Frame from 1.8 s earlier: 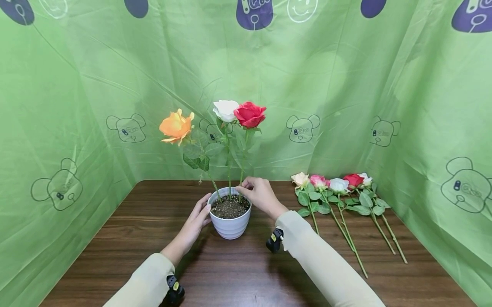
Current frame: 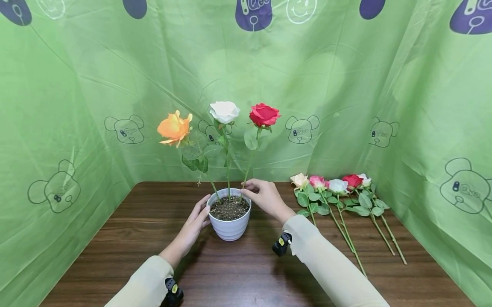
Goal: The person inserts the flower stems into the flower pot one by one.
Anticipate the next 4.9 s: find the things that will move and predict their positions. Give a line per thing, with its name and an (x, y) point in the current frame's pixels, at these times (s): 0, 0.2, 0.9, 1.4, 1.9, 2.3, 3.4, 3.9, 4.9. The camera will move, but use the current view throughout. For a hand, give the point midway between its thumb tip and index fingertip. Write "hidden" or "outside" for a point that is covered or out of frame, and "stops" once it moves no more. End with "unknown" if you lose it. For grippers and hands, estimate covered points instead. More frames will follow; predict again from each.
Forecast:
right hand: (240, 190) (241, 188) (238, 191) (237, 191) (237, 191) (239, 190) (275, 200) (301, 208) (312, 224)

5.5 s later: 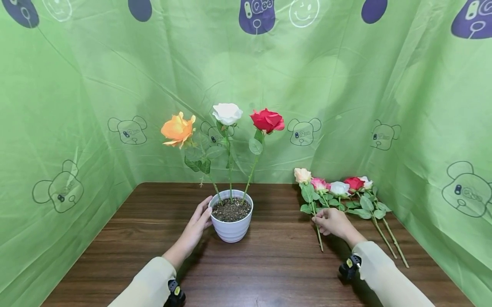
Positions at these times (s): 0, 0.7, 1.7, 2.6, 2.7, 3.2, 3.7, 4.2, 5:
peach rose: (310, 196) (312, 184) (309, 163) (279, 151) (275, 150) (257, 149) (250, 155) (239, 156) (233, 160)
right hand: (315, 222) (313, 212) (304, 194) (271, 182) (268, 181) (249, 181) (239, 184) (231, 184) (228, 187)

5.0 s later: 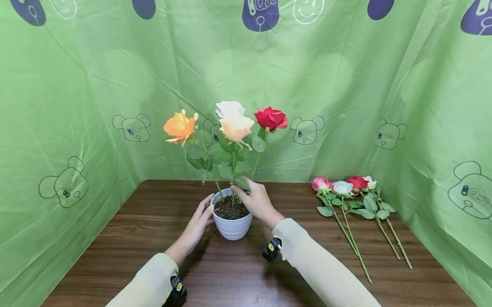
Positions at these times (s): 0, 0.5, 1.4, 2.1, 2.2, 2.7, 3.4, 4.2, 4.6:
right hand: (230, 185) (230, 192) (229, 194) (228, 194) (229, 195) (240, 197) (271, 201) (323, 215) (338, 222)

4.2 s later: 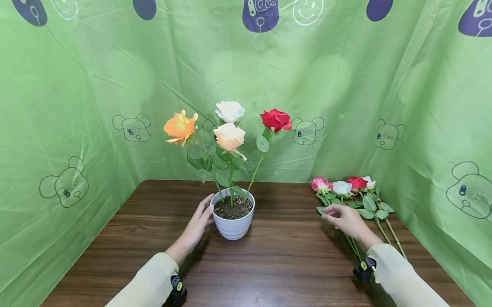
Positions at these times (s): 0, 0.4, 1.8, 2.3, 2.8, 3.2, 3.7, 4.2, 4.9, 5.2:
pink rose: (327, 199) (327, 199) (326, 196) (324, 184) (322, 168) (311, 161) (287, 150) (259, 148) (226, 162) (219, 162)
right hand: (323, 215) (337, 222) (337, 223) (330, 215) (321, 200) (306, 193) (282, 185) (255, 183) (225, 189) (222, 190)

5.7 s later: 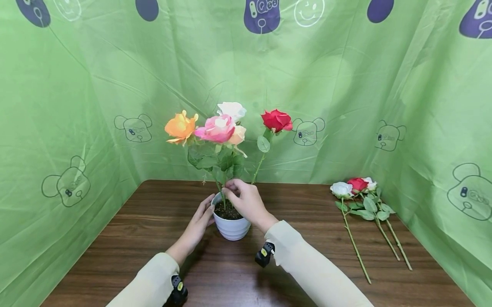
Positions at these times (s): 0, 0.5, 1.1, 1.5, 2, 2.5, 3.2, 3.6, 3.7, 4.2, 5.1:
pink rose: (219, 159) (219, 160) (216, 162) (227, 162) (218, 166) stops
right hand: (222, 190) (222, 191) (221, 194) (224, 196) (221, 199) (219, 200) (218, 201) (219, 200) (220, 201) (237, 199) (296, 205)

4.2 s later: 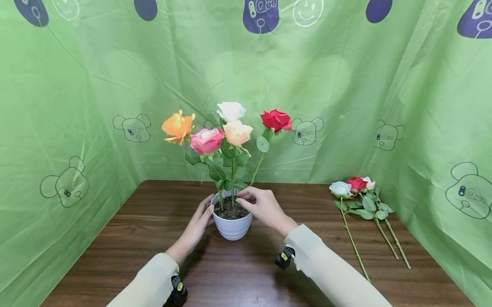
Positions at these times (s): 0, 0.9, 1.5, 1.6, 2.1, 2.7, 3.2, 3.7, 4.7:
long-stemmed white rose: (343, 216) (343, 216) (343, 216) (343, 216) (343, 216) (344, 216) (340, 211) (336, 192) (314, 159)
right hand: (236, 199) (296, 205) (338, 223) (342, 226) (351, 236) (351, 237) (345, 231) (337, 218) (307, 194)

